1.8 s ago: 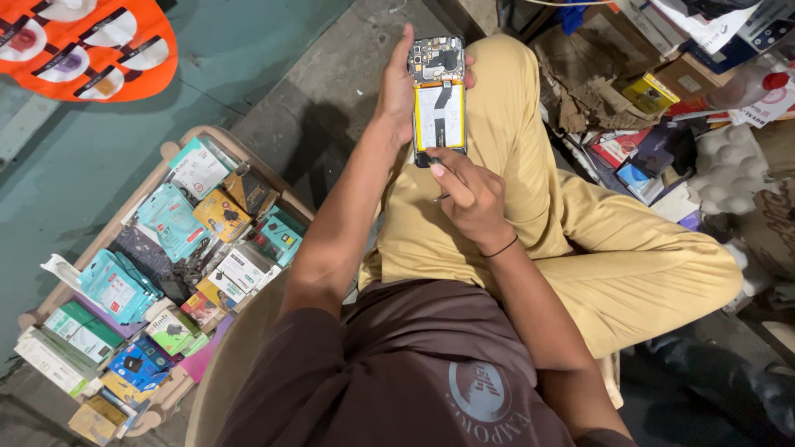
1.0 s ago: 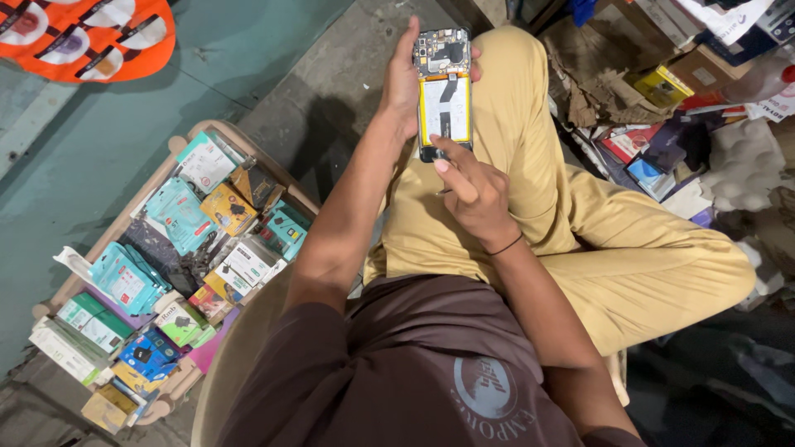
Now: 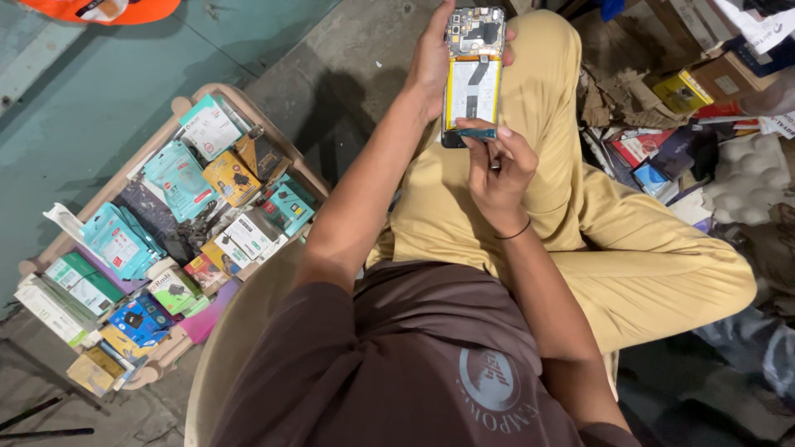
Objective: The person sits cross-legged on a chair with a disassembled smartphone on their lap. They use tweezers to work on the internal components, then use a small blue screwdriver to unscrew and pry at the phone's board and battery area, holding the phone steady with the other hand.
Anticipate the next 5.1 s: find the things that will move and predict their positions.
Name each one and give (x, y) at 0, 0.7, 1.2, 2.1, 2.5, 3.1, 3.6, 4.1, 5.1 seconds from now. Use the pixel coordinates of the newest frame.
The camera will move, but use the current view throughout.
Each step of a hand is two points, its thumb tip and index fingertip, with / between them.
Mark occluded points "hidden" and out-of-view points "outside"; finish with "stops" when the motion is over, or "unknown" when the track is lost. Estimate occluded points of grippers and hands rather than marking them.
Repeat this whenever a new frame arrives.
small blue screwdriver: (476, 133) (450, 139) (441, 136) (441, 137) (441, 136) (441, 135) (444, 134) (444, 136) (480, 141)
metal tweezers: (494, 166) (464, 175) (452, 173) (452, 173) (451, 173) (448, 174) (449, 171) (445, 170) (502, 171)
left hand: outside/(508, 32) outside/(503, 25) outside/(499, 27) outside/(504, 33) outside/(498, 31) outside/(497, 34) outside/(500, 36) outside/(498, 35) (464, 9)/(507, 28)
right hand: (471, 139)/(500, 131) (452, 139)/(460, 139) (459, 145)/(448, 138) (462, 147)/(452, 137) (458, 147)/(451, 138) (452, 146)/(447, 136) (454, 146)/(445, 132) (453, 147)/(441, 131) (478, 145)/(507, 135)

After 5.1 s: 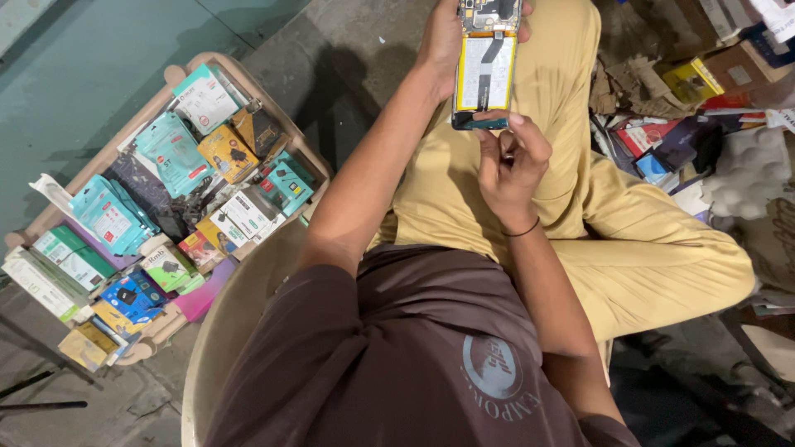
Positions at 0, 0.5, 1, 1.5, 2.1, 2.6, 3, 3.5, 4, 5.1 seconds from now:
disassembled smartphone: (487, 52) (486, 53) (484, 52) (481, 52) (478, 51) (465, 32) (465, 32) (470, 36) stops
small blue screwdriver: (487, 124) (479, 127) (457, 132) (451, 128) (447, 130) (533, 85) (531, 88) (525, 90) (522, 92) (515, 87)
metal tweezers: (508, 156) (501, 162) (465, 173) (451, 171) (445, 168) (545, 126) (540, 127) (536, 131) (535, 132) (528, 126)
left hand: outside/(520, 6) outside/(521, 7) outside/(519, 5) outside/(516, 10) outside/(509, 11) outside/(490, 2) outside/(489, 1) outside/(495, 8) outside/(493, 9) outside/(489, 6)
right hand: (484, 129)/(515, 119) (483, 130)/(504, 122) (470, 133)/(463, 132) (468, 146)/(453, 136) (463, 140)/(444, 129) (518, 98)/(563, 83) (520, 95)/(562, 84) (521, 97)/(557, 89) (520, 98)/(551, 88) (513, 94)/(542, 80)

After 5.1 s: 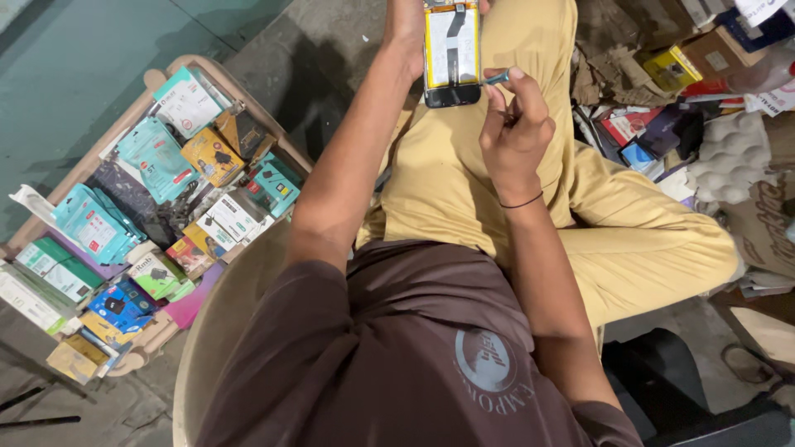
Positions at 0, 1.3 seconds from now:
small blue screwdriver: (496, 79) (487, 99)
metal tweezers: (511, 118) (504, 135)
right hand: (495, 87)/(521, 71) (477, 101)/(504, 97)

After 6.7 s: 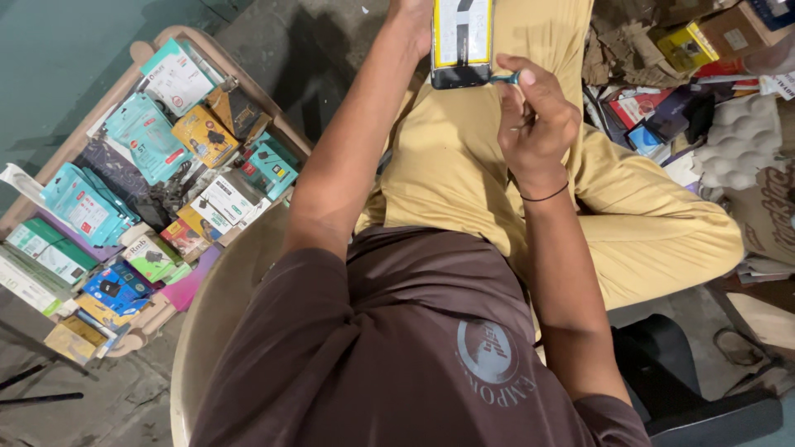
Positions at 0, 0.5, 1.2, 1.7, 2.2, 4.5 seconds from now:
disassembled smartphone: hidden hidden (456, 16) (395, 42) (357, 90) outside
small blue screwdriver: (504, 79) (507, 78) (500, 89) (469, 131) (447, 170) (460, 56)
metal tweezers: (527, 119) (520, 124) (516, 132) (498, 177) (484, 212) (493, 103)
right hand: (507, 78)/(531, 74) (507, 76)/(526, 70) (492, 91)/(527, 81) (447, 137)/(504, 121) (427, 171)/(483, 164) (448, 58)/(492, 41)

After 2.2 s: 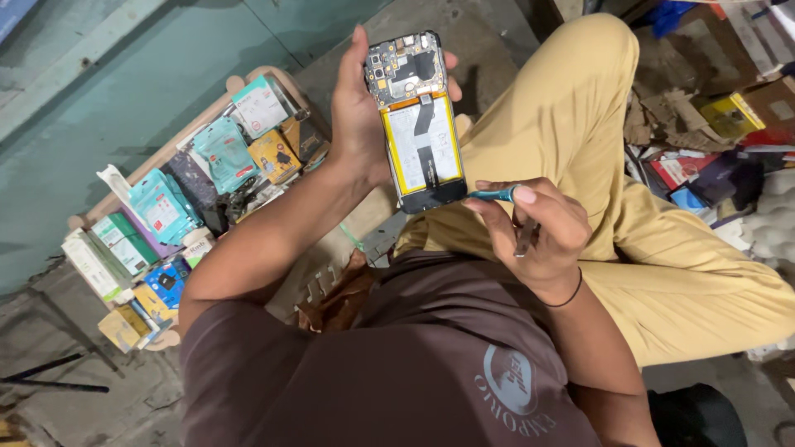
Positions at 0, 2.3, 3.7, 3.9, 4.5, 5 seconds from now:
disassembled smartphone: (416, 122) (451, 50) (471, 93) (471, 92) (477, 94) (482, 104)
small blue screwdriver: (492, 195) (512, 98) (549, 93) (559, 115) (475, 170) (588, 132)
metal tweezers: (524, 236) (540, 140) (594, 136) (605, 146) (487, 234) (617, 187)
left hand: (355, 23)/(454, 59) outside/(438, 2) (424, 4)/(511, 33) (422, 3)/(511, 29) (431, 5)/(513, 38) (436, 18)/(519, 39)
right hand: (472, 196)/(528, 190) (500, 100)/(544, 85) (527, 88)/(603, 81) (549, 105)/(592, 97) (456, 158)/(487, 174) (554, 137)/(592, 126)

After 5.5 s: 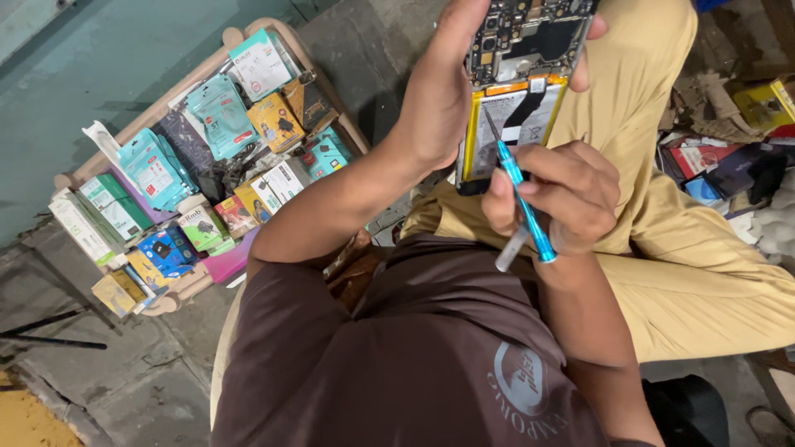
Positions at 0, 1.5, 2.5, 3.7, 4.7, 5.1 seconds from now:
small blue screwdriver: (519, 190) (522, 184) (522, 182) (540, 178) (588, 159) (587, 158)
metal tweezers: (513, 246) (510, 234) (508, 231) (531, 230) (607, 207) (606, 207)
left hand: outside/(562, 26) (475, 6)/(561, 26) (475, 4)/(563, 30) (477, 8)/(562, 26) stops
right hand: (494, 167)/(538, 184) (495, 156)/(529, 157) (493, 155)/(526, 156) (512, 146)/(548, 146) (560, 134)/(587, 127) (561, 133)/(587, 127)

